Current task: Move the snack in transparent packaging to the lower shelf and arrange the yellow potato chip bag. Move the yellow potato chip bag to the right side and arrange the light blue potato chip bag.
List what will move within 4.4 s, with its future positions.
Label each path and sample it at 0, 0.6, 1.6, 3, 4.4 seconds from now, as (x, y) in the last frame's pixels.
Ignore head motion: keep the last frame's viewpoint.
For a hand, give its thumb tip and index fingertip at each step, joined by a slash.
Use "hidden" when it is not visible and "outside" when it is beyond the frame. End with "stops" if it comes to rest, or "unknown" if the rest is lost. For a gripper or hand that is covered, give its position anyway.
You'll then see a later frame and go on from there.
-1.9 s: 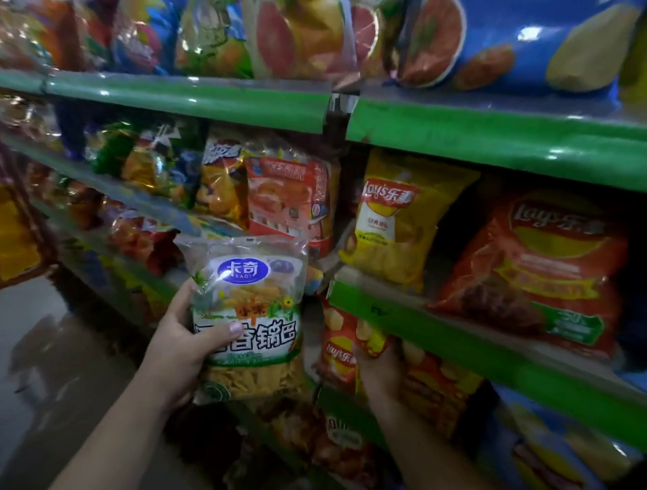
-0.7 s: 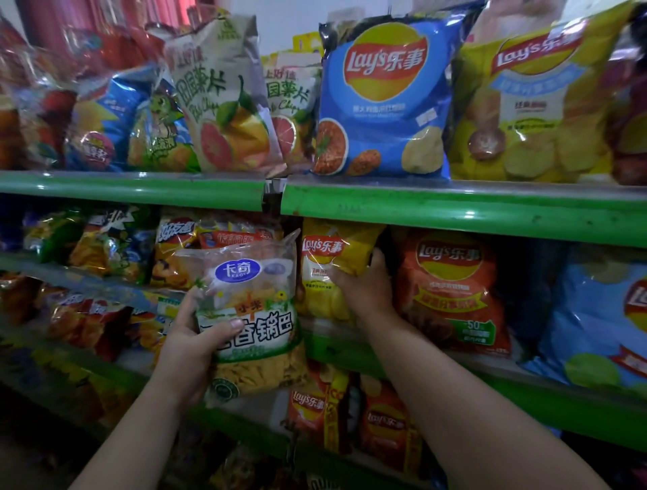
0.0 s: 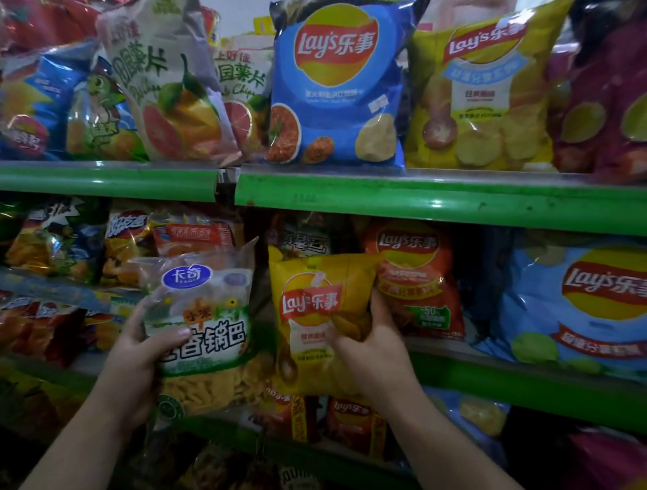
transparent rice cracker bag: (202, 331) (287, 276) (306, 268) stops
yellow Lay's chip bag: (319, 323) (425, 341) (424, 353) (477, 382) outside
left hand: (188, 336)/(176, 287) (282, 263)/(268, 228) (316, 280)/(284, 234) (416, 358)/(394, 323) outside
right hand: (322, 322)/(353, 274) (425, 348)/(454, 305) (426, 359)/(462, 312) (482, 393)/(519, 347) outside

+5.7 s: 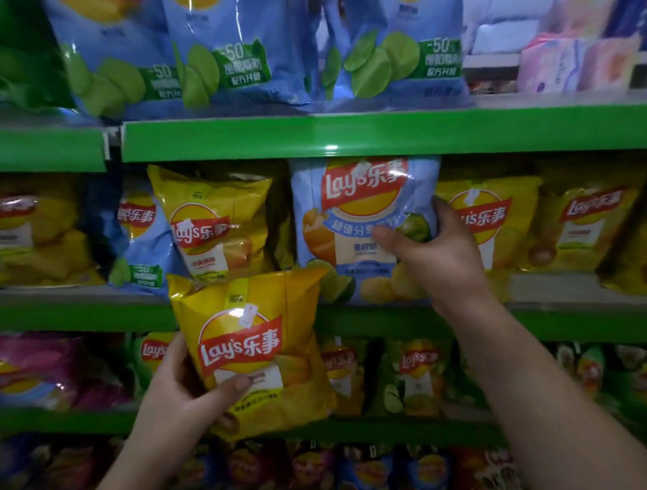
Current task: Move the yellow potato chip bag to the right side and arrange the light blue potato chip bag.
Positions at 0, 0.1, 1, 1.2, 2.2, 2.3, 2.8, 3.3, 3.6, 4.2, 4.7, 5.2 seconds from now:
yellow Lay's chip bag: (253, 352) (236, 348) (348, 217) (340, 231) hidden hidden hidden hidden hidden (25, 243) stops
light blue lime Lay's chip bag: (364, 230) (377, 232) (478, 321) (457, 307) outside outside outside outside outside outside outside outside
yellow Lay's chip bag: (38, 232) (38, 232) (38, 232) (38, 232) (38, 232) (38, 232) (42, 226) (77, 228) (64, 238) (133, 280) (136, 298) (132, 304)
left hand: (248, 397)/(222, 327) (229, 392)/(207, 321) (349, 231)/(328, 201) (360, 254)/(339, 206) outside outside outside outside outside outside outside outside
right hand: (374, 227)/(396, 197) (388, 228)/(407, 208) (510, 329)/(517, 287) (495, 318)/(506, 279) (29, 299)/(47, 284) (32, 274)/(29, 267) outside/(48, 199) (0, 233)/(57, 208) outside/(26, 198) (5, 289)/(86, 247) (0, 316)/(92, 261) outside/(72, 275)

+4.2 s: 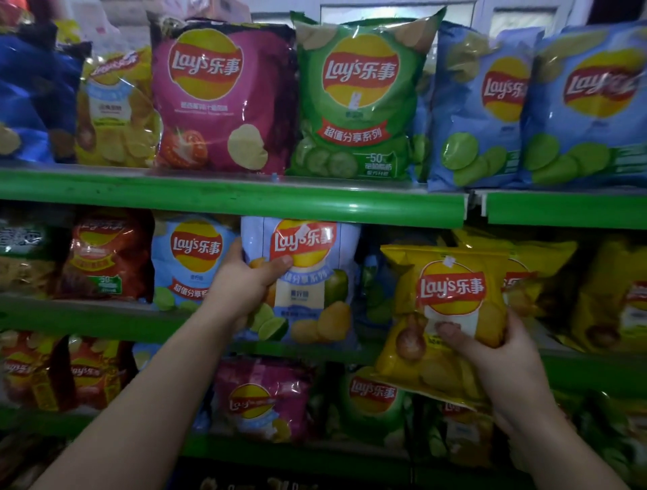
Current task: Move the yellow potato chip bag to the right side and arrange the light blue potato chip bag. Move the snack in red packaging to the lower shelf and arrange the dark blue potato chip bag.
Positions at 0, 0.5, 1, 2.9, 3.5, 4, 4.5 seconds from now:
light blue lime Lay's chip bag: (300, 280) (320, 269) (321, 270) hidden hidden hidden hidden
yellow Lay's chip bag: (445, 321) (433, 337) (438, 343) (611, 333) stops
left hand: (288, 255)/(271, 238) (312, 258)/(295, 235) (384, 329)/(375, 304) (556, 398)/(572, 395) outside outside outside
right hand: (444, 325)/(467, 292) (433, 347)/(458, 304) (444, 359)/(473, 317) outside outside outside outside

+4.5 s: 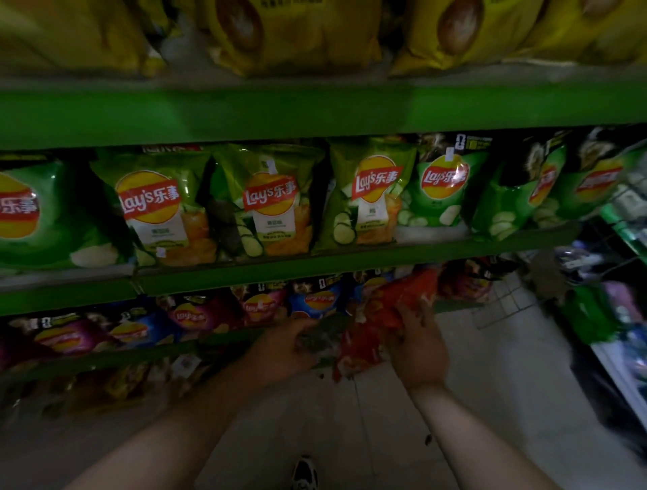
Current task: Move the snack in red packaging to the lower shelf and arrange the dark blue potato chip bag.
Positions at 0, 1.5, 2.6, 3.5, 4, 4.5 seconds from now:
red squid roll snack bag: (384, 321) outside outside outside outside outside
left hand: (318, 358)/(317, 322) outside outside outside outside outside
right hand: (385, 337)/(395, 306) outside outside outside outside outside

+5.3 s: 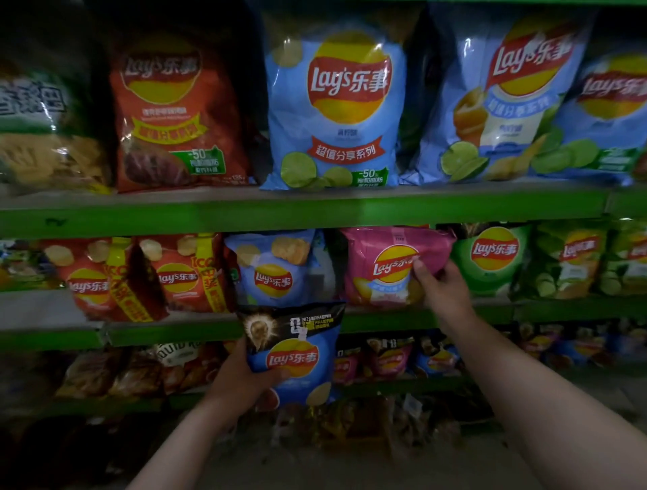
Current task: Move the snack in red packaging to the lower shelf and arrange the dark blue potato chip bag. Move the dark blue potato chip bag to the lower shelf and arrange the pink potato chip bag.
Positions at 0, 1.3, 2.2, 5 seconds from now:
dark blue Lay's chip bag: (293, 356) (334, 317) (456, 351) outside
large pink Lay's chip bag: (394, 267) (395, 265) (374, 265) (374, 265)
left hand: (290, 373)/(268, 338) (335, 338)/(314, 285) (493, 365)/(448, 317) (589, 362)/(564, 353)
right hand: (413, 258)/(416, 258) (430, 262)/(439, 249) (527, 347)/(515, 330) unknown

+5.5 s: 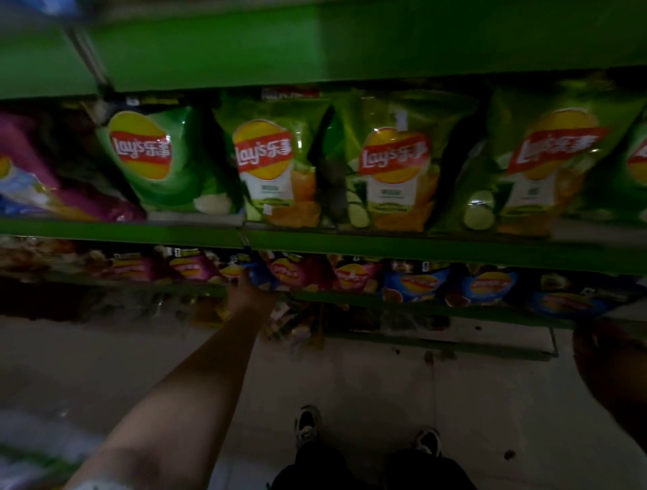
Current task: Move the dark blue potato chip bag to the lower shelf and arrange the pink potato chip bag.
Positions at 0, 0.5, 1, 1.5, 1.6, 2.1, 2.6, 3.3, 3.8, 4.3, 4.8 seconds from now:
small pink and black Lay's bag: hidden (335, 322) (242, 281) (193, 270) (197, 270) (203, 266) (208, 266) (208, 266) (208, 266) (208, 266) hidden
dark blue Lay's chip bag: (243, 271) (230, 267) (186, 295) (131, 323) (128, 324) (135, 322) (214, 306) (586, 360) (644, 334) outside hidden
left hand: (279, 289)/(246, 270) (240, 269)/(222, 247) (188, 292)/(184, 275) (139, 327)/(136, 305) (137, 328)/(135, 306) (146, 327)/(142, 303) (229, 305)/(228, 276) (385, 301)/(382, 278) (458, 306)/(440, 291) (428, 295)/(412, 275) (246, 274)/(251, 269)

